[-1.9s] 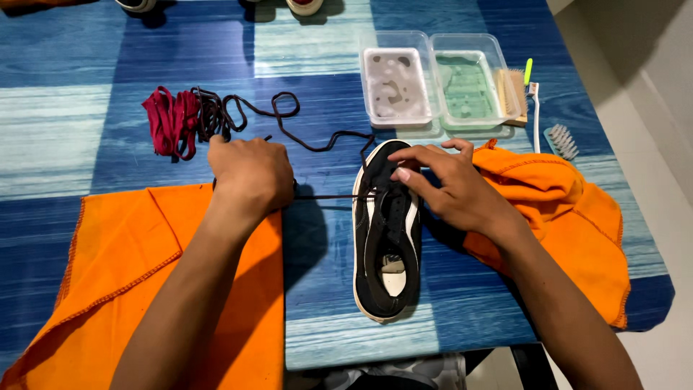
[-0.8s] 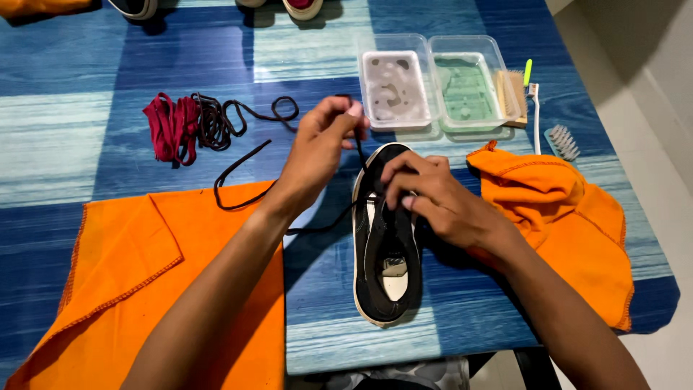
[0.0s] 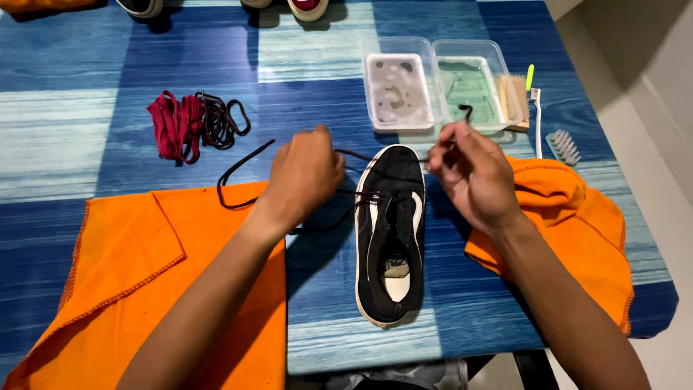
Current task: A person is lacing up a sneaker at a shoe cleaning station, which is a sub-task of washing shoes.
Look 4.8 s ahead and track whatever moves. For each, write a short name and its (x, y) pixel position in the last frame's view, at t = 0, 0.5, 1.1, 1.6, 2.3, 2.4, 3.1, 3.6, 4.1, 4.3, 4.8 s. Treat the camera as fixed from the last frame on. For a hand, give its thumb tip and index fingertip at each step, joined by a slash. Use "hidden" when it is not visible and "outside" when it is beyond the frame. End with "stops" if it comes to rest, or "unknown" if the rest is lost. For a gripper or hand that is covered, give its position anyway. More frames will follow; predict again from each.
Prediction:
black sneaker with white stripe: (390, 235) (390, 235) (390, 235) (390, 235) (385, 237) (392, 236) (403, 230) stops
black shoelace: (352, 157) (341, 173) (351, 145) (329, 172) (293, 185) (293, 186) (318, 182) stops
left hand: (336, 159)/(325, 150) (422, 180)/(416, 176) (333, 155)/(319, 168) (406, 177)/(425, 135) (393, 150)/(391, 160) (394, 152)/(395, 163) (398, 199)/(391, 215) (399, 201)/(389, 213) (404, 201)/(395, 212) (409, 195)/(398, 205) (405, 202)/(405, 207)
right hand: (464, 127)/(443, 137) (420, 161)/(397, 152) (500, 107)/(474, 98) (414, 164)/(413, 191) (400, 242)/(399, 197) (408, 220)/(406, 191) (427, 196)/(419, 199) (426, 195)/(414, 197) (431, 195)/(417, 194) (435, 197)/(418, 200) (418, 209)/(411, 194)

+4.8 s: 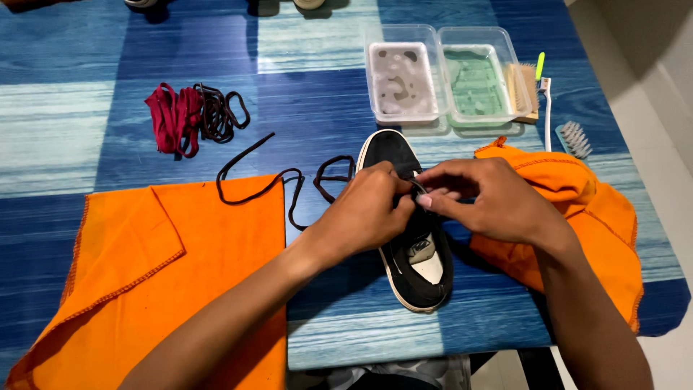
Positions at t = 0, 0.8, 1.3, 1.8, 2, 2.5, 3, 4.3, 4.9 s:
black shoelace: (322, 179) (419, 179) (405, 183) (419, 178) (404, 181) (422, 177) (413, 181) (421, 181) (421, 181)
left hand: (410, 197)/(410, 202) (397, 216)/(377, 168) (394, 210)/(367, 164) (396, 212)/(367, 169) (397, 215)/(367, 166) (394, 213)/(368, 164) (396, 213)/(374, 195) (388, 206)/(377, 221) (387, 209)/(380, 213)
right hand: (424, 204)/(416, 188) (509, 103)/(504, 110) (425, 184)/(416, 172) (500, 148)/(494, 148) (427, 187)/(420, 174) (505, 156)/(512, 152) (446, 183)/(450, 182) (474, 146)/(480, 137) (470, 143)/(475, 141)

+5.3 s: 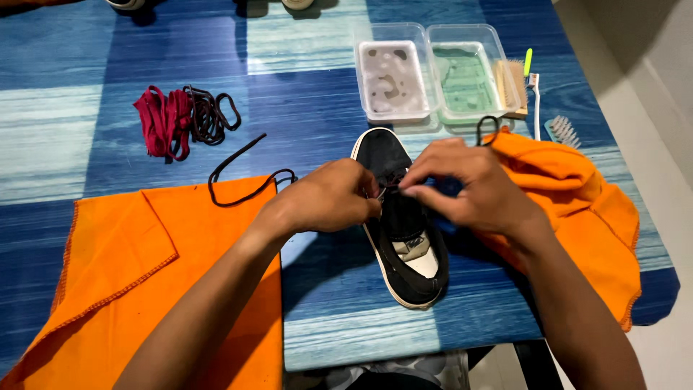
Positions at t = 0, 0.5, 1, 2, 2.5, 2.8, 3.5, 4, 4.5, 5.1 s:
black shoelace: (392, 184) (386, 192) (381, 191) (382, 188) (350, 194) (366, 191) (328, 200) (356, 198) (366, 200) (306, 169)
left hand: (380, 205)/(378, 211) (377, 207)/(378, 209) (369, 193)/(371, 208) (379, 189)/(374, 202) (306, 139)/(313, 125) (368, 204)/(369, 201) (244, 156)/(238, 160) (342, 198)/(340, 197) (360, 217)/(356, 219) (383, 176)/(380, 149)
right hand: (403, 192)/(402, 190) (395, 205)/(398, 204) (387, 199)/(385, 185) (396, 196)/(380, 175) (421, 159)/(385, 171) (423, 157)/(386, 170) (423, 158)/(383, 172) (426, 151)/(397, 164) (394, 186)/(393, 187) (389, 186)/(392, 183)

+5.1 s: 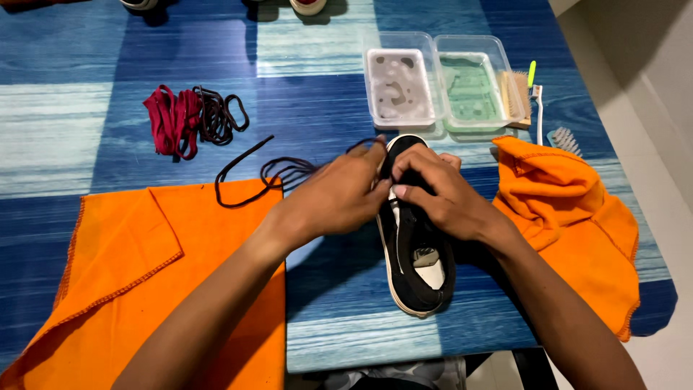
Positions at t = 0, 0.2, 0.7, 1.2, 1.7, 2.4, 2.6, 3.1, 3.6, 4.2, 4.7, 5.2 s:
black shoelace: (314, 171) (320, 169) (346, 134) (364, 131) (333, 149) (360, 194) (360, 205) (342, 165) (340, 171) stops
left hand: (390, 180)/(387, 154) (393, 159)/(410, 145) (425, 157)/(429, 163) (321, 73)/(338, 71) (421, 134)/(433, 127) (359, 90)/(381, 76) (381, 106)/(398, 104) (420, 188)/(418, 211) (414, 208)/(398, 218) (418, 210)/(406, 215) (425, 212)/(421, 212) (416, 210)/(408, 219)
right hand: (395, 191)/(397, 188) (404, 164)/(404, 182) (409, 169)/(396, 161) (419, 171)/(438, 189) (394, 169)/(396, 170) (413, 191)/(434, 191) (416, 234)/(447, 205) (430, 223)/(439, 210) (443, 205)/(440, 211) (445, 210)/(438, 212) (442, 200)/(433, 208) (447, 206)/(434, 205)

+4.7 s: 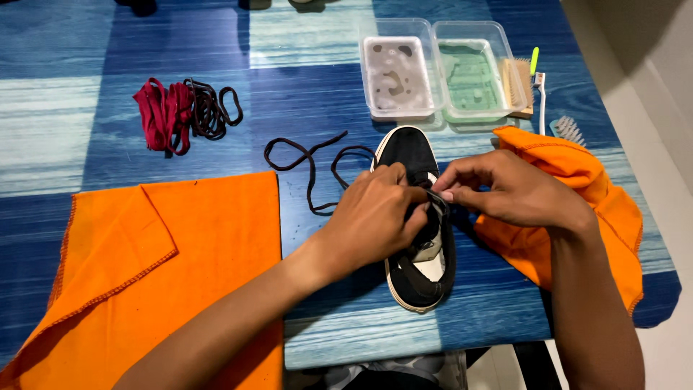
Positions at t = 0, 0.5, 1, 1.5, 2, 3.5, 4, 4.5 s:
black shoelace: (335, 168) (336, 168) (337, 170) (423, 189) (410, 186) (404, 188) (413, 190) (417, 189)
left hand: (424, 206)/(420, 207) (415, 204)/(407, 214) (422, 210)/(407, 196) (425, 235)/(397, 179) (386, 217)/(376, 175) (349, 213)/(369, 208) (368, 208)/(368, 212) (400, 193)/(388, 197)
right hand: (441, 194)/(432, 203) (447, 200)/(433, 199) (441, 184)/(443, 190) (555, 95)/(546, 100) (442, 202)/(434, 187) (469, 205)/(449, 173) (467, 207)/(487, 220) (463, 166)/(463, 158)

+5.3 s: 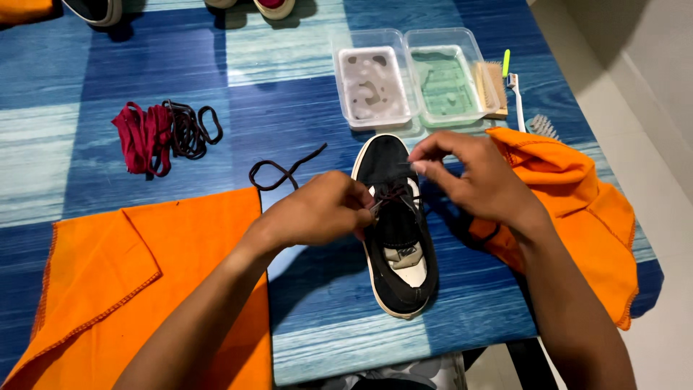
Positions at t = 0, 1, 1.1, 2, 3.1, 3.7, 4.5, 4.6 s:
black shoelace: (392, 195) (378, 200) (375, 200) (372, 192) (378, 196) (323, 208) (284, 183) (284, 183)
left hand: (376, 217)/(374, 224) (369, 201)/(373, 223) (367, 200)/(370, 218) (368, 221)/(370, 217) (378, 217)/(373, 219) (276, 200)/(273, 177) (369, 233)/(355, 244) (369, 227)/(357, 239)
right hand: (415, 164)/(412, 159) (384, 216)/(387, 218) (381, 214)/(377, 201) (409, 152)/(384, 174) (411, 152)/(382, 178) (400, 160)/(383, 179) (374, 196)/(378, 208) (375, 194)/(380, 205)

